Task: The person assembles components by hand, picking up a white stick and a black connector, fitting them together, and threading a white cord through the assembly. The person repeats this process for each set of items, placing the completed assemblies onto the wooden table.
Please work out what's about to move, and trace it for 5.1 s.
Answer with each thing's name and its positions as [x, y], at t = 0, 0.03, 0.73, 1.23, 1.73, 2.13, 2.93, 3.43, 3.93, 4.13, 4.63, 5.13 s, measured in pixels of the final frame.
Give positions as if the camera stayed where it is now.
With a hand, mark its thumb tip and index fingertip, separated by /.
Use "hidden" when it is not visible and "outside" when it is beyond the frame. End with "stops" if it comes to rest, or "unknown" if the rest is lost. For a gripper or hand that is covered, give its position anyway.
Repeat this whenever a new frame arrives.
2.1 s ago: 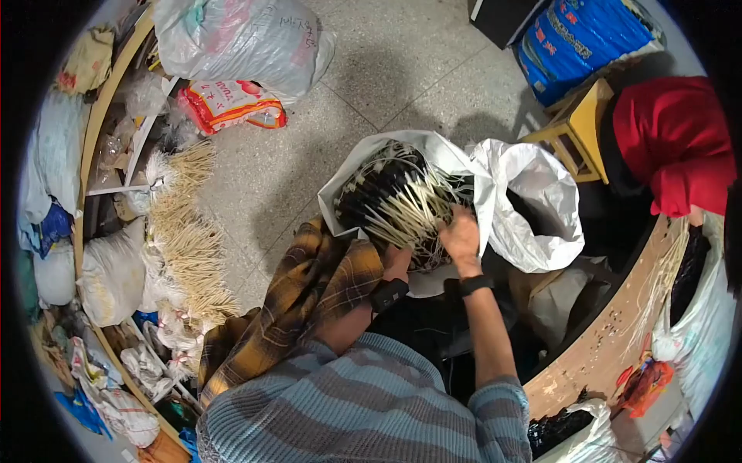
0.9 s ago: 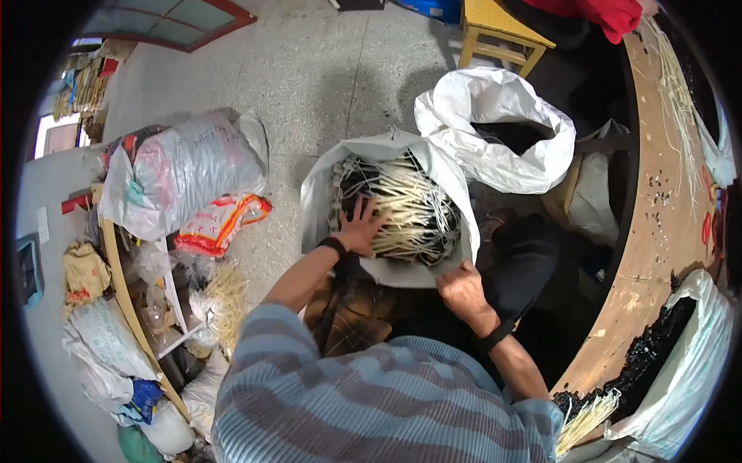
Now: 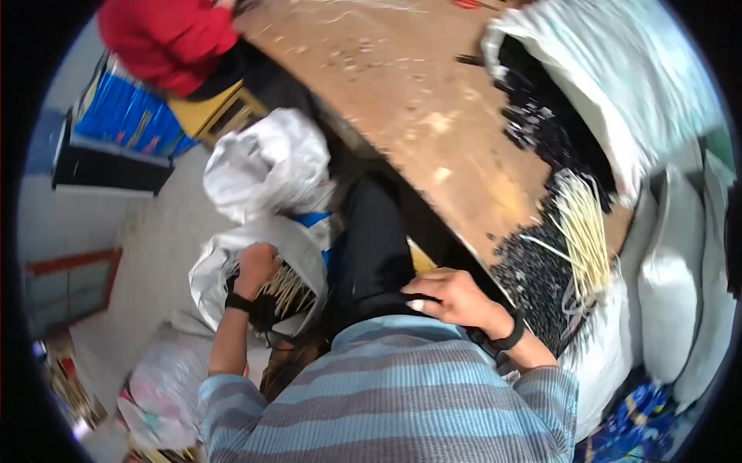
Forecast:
white woven sack: [260, 278] [262, 276] [415, 292] stops
handful of black connectors: [536, 127] [536, 127] [525, 115] [544, 169] [548, 158] stops
white stick with cord: hidden hidden hidden hidden hidden [557, 241] [549, 252] [538, 250] [535, 248] [532, 267] [511, 211] [501, 226]
black connector: hidden hidden hidden hidden hidden [515, 204] [515, 204] [506, 173] [508, 200] [506, 226] [494, 203] [509, 232]
black connector: hidden hidden hidden hidden [504, 210] [488, 185] [447, 129] stops
left hand: [276, 251]/[273, 252] [287, 250]/[284, 249] [515, 114]/[530, 90] [517, 171]/[548, 159] [494, 203]/[516, 192] [492, 200]/[513, 184] [514, 219]/[529, 221] [503, 186]/[511, 188] [509, 210]/[526, 201] [510, 225]/[528, 224] [503, 217]/[505, 216] [505, 235]/[523, 227]
right hand: [412, 308]/[403, 293] [434, 311]/[428, 296] [539, 347]/[543, 336] [561, 281]/[571, 272] [581, 269]/[585, 268] [556, 282]/[560, 270] [549, 288]/[549, 281] [540, 287]/[540, 279] [542, 286]/[542, 277] [537, 288]/[539, 278] [566, 286]/[568, 284] [541, 267]/[542, 258]

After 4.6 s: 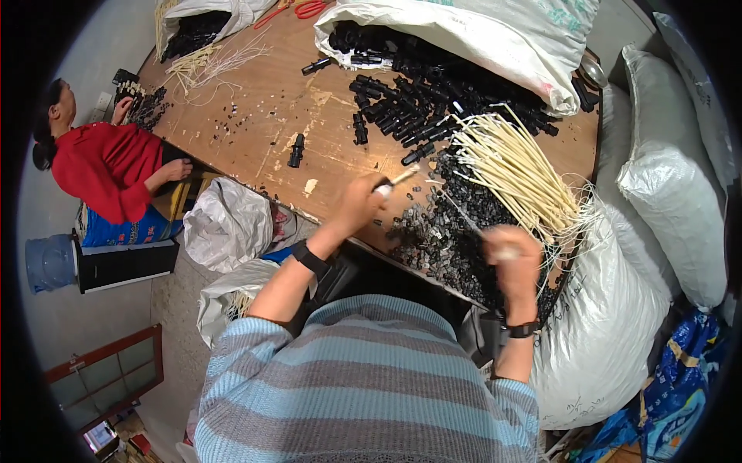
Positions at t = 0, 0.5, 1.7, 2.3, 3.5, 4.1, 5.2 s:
white stick with cord: [377, 191] [382, 208] [418, 241] [406, 222] [404, 219] [368, 218] [265, 171]
black connector: [381, 186] [408, 207] hidden [432, 221] [440, 219] hidden [274, 140]
left hand: [389, 196]/[394, 194] [397, 213]/[415, 198] [406, 220]/[412, 211] [424, 217]/[431, 213] [426, 231]/[446, 208] [415, 227]/[426, 214] [289, 161]/[287, 144]
right hand: [475, 243]/[478, 240] [449, 231]/[448, 221] [436, 237]/[432, 232] [442, 221]/[439, 224] [465, 233]/[459, 214] [428, 222]/[438, 214] [488, 226]/[489, 215]

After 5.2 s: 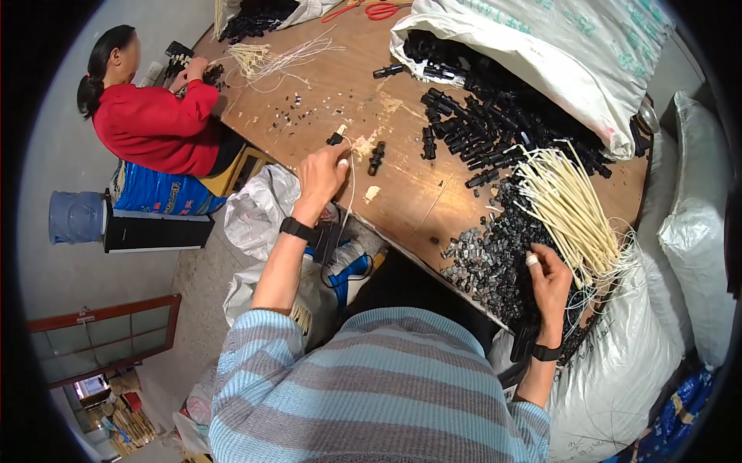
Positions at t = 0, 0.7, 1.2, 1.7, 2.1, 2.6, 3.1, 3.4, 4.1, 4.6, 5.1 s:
black connector: [376, 159] [471, 209] [491, 210] hidden hidden hidden [478, 208] [491, 228] [499, 239] [495, 249] [492, 258]
white stick with cord: hidden [538, 222] [508, 228] [499, 238] [460, 232] [469, 229] [477, 204] [479, 228] [454, 232] [457, 242] [451, 251]
left hand: [346, 165]/[345, 147] [456, 217]/[474, 203] [474, 211]/[498, 203] [477, 224]/[498, 226] [489, 243]/[509, 231] [483, 238]/[499, 227] [472, 224]/[480, 213] [483, 243]/[492, 231] [476, 246]/[497, 233] [479, 251]/[489, 247] [425, 198]/[435, 191]
right hand: [533, 257]/[535, 247] [560, 254]/[565, 243] [537, 253]/[538, 246] [515, 260]/[517, 245] [529, 253]/[535, 239] [544, 260]/[534, 253] [499, 257]/[509, 249] [497, 259]/[499, 251] [502, 254]/[504, 244] [493, 257]/[493, 247] [499, 259]/[496, 257]

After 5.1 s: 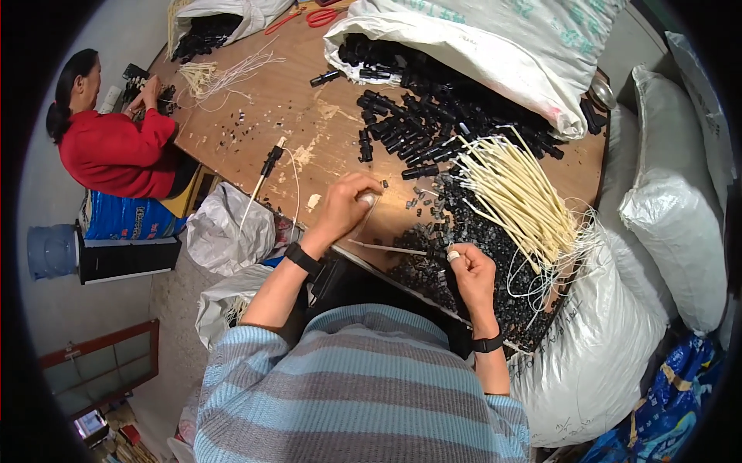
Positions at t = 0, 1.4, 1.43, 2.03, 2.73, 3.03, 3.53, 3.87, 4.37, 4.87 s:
black connector: [438, 253] [436, 237] [441, 241] [364, 201] [288, 163] stops
white stick with cord: [400, 250] [401, 236] [402, 235] [380, 231] [281, 190] stops
black connector: [365, 146] [365, 146] [365, 146] [365, 146] [364, 149] [380, 168] [417, 220] [417, 219] [416, 218] [419, 230]
white stick with cord: hidden hidden hidden hidden hidden [483, 218] [442, 229] [427, 239] [419, 215] [398, 228]
left hand: [370, 200]/[379, 192] [429, 235]/[443, 222] [432, 236]/[448, 221] [425, 253]/[435, 245] [351, 162]/[364, 144] [375, 164]/[386, 160] [414, 213]/[428, 213] [429, 237]/[442, 237] [421, 231]/[430, 219] [406, 237]/[426, 223]
right hand: [451, 253]/[448, 252] [449, 252]/[450, 244] [453, 252]/[453, 243] [441, 254]/[449, 253] [491, 231]/[496, 228] [513, 233]/[517, 228] [460, 251]/[460, 239] [475, 249]/[485, 233] [426, 252]/[431, 238] [443, 244]/[443, 236]

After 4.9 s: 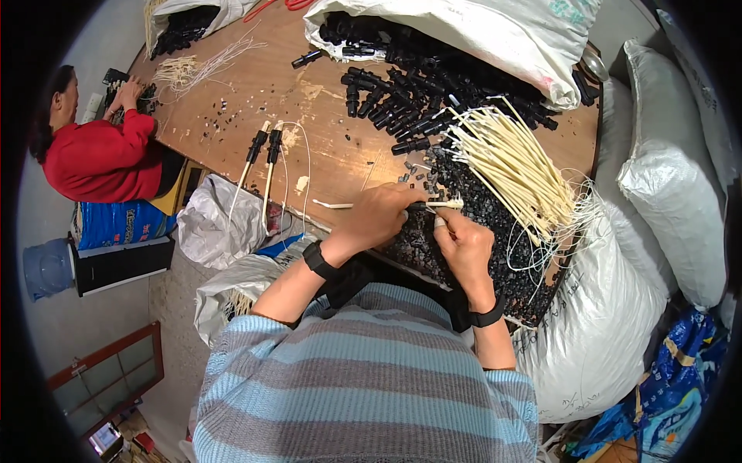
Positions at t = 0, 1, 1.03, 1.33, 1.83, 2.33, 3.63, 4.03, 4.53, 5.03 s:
black connector: [414, 206] [423, 215] [422, 215] [426, 218] [432, 223] [437, 227] [435, 216] [430, 212] [423, 214] [421, 212]
white stick with cord: [392, 205] [395, 211] [395, 211] [394, 214] [380, 221] [400, 222] [401, 191] [394, 204] stops
left hand: [401, 214]/[420, 198] [403, 218]/[427, 200] [402, 219]/[428, 199] [398, 224]/[434, 202] [412, 221]/[422, 218] [390, 168]/[402, 160] [424, 211]/[445, 200] [415, 219]/[434, 205] [408, 218]/[422, 207] [417, 220]/[419, 206]
right hand: [440, 220]/[440, 211] [437, 225]/[437, 219] [436, 226]/[436, 219] [433, 223]/[432, 212] [432, 226]/[428, 217] [449, 224]/[446, 223] [450, 225]/[448, 215] [460, 235]/[455, 218] [446, 234]/[444, 216] [450, 236]/[443, 212]

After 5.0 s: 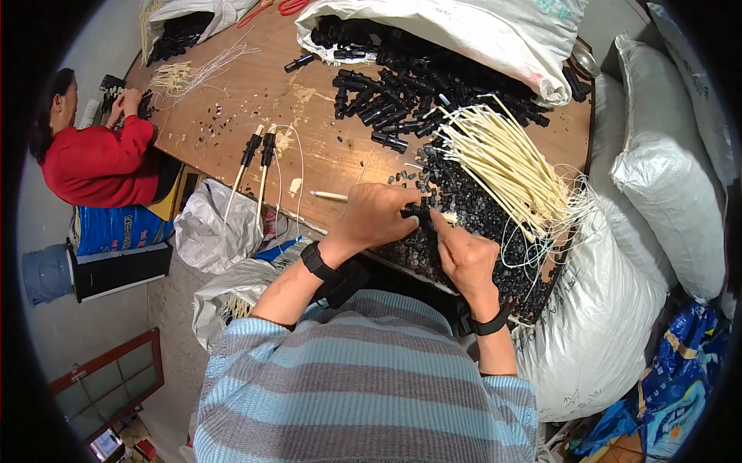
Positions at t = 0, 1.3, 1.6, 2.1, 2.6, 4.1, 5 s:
black connector: [415, 211] [288, 142] stops
white stick with cord: [383, 206] [270, 167] stops
black connector: [390, 141] [378, 157] [283, 157] [269, 170] [308, 173] [394, 184] [389, 188]
white stick with cord: hidden hidden hidden hidden hidden [451, 202] [421, 178]
left hand: [410, 219]/[412, 205] [372, 166]/[381, 148] [292, 165]/[281, 151] [296, 177]/[291, 161] [318, 186]/[326, 168] [395, 201]/[422, 190] [406, 200]/[410, 185]
right hand: [444, 234]/[436, 210] [453, 197]/[456, 193] [429, 171]/[430, 168] [416, 158]/[416, 164] [442, 208]/[442, 193] [480, 196]/[489, 186] [410, 228]/[416, 212]

